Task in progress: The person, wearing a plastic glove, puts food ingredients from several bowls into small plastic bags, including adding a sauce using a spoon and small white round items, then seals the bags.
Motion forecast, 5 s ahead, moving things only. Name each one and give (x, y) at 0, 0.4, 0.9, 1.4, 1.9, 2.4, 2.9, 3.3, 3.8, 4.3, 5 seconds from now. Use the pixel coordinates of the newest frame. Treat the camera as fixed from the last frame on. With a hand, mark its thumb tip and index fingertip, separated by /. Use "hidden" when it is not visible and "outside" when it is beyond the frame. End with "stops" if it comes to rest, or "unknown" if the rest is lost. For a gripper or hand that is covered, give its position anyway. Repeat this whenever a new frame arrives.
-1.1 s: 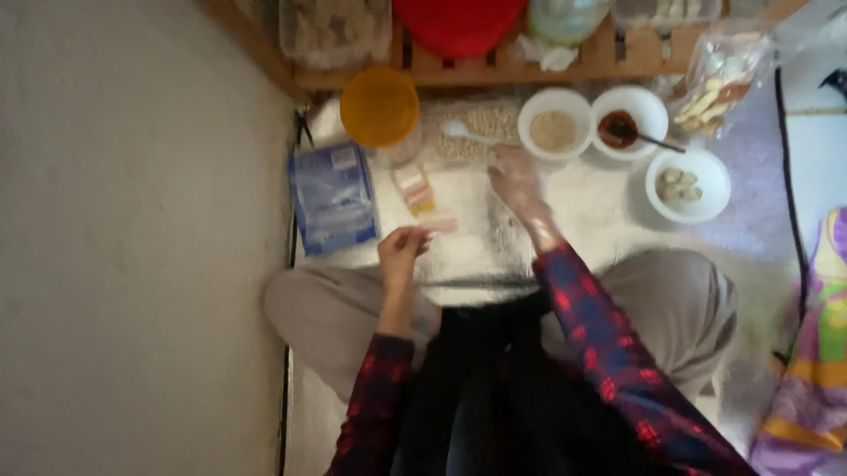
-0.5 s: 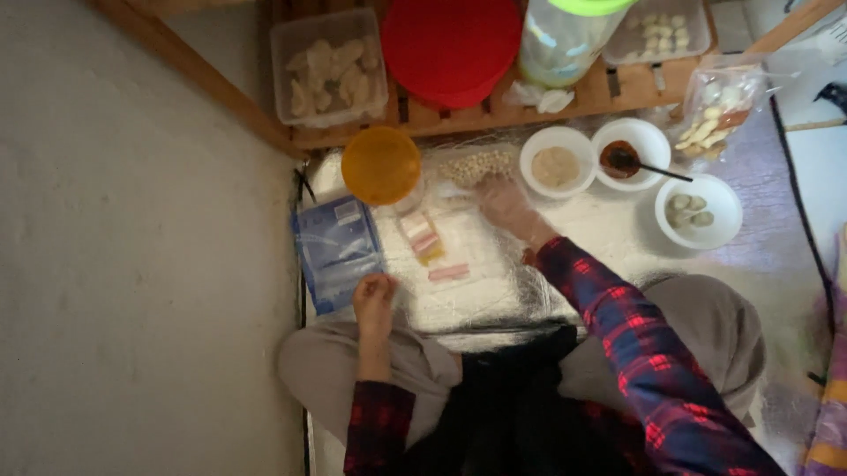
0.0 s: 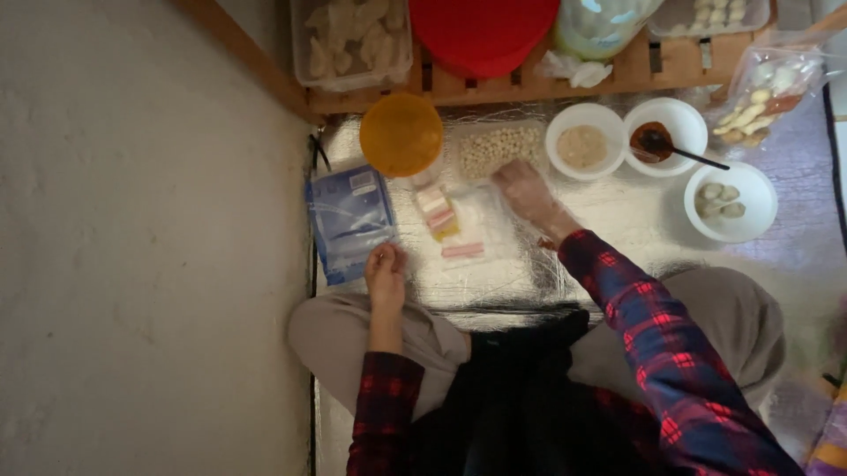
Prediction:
pale blue plastic spoon: (482, 185) (480, 174) (490, 274) (629, 341) (580, 294) (606, 282) (615, 266) (620, 267) (569, 263) (564, 270) (579, 271)
small clear zip bag: (404, 260) (407, 256) (451, 240) (570, 305) (550, 287) (560, 281) (570, 290) (554, 281) (560, 291) (555, 290) (544, 294)
left hand: (385, 245)/(387, 247) (392, 244)/(392, 246) (440, 237)/(431, 227) (557, 266)/(557, 266) (544, 265)/(541, 260) (559, 273)/(551, 265) (560, 278)/(557, 292) (527, 273)/(522, 258) (563, 301)/(564, 278) (555, 302)/(562, 278) (532, 285)/(510, 277)
right hand: (499, 182)/(493, 174) (513, 160)/(506, 160) (495, 278)/(499, 255) (575, 333)/(574, 336) (544, 295)/(546, 301) (556, 292)/(558, 293) (580, 303)/(577, 283) (577, 296)/(577, 290) (557, 290)/(549, 280) (551, 296)/(548, 289) (554, 295)/(561, 274)

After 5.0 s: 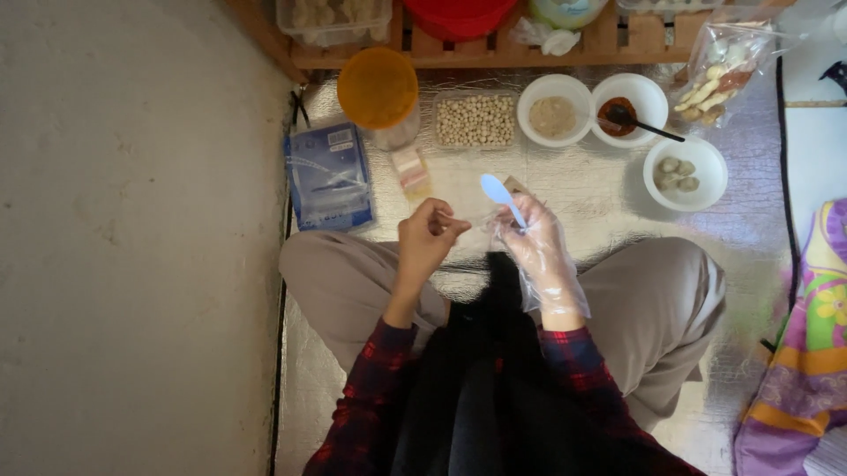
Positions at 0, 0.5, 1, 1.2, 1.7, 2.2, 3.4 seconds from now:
pale blue plastic spoon: (507, 201) (500, 187) (480, 205) (483, 205) (483, 205) (542, 197) (505, 129)
small clear zip bag: (480, 230) (487, 229) (487, 227) (483, 223) (489, 225) (519, 234) (421, 173)
left hand: (472, 225)/(453, 217) (489, 229)/(487, 207) (498, 221)/(485, 208) (479, 214)/(476, 204) (478, 224)/(483, 209) (518, 240)/(529, 205) (441, 177)/(425, 154)
right hand: (487, 227)/(493, 208) (489, 210)/(497, 203) (483, 216)/(485, 210) (477, 213)/(484, 208) (495, 220)/(500, 215) (518, 228)/(525, 229) (519, 130)/(514, 130)

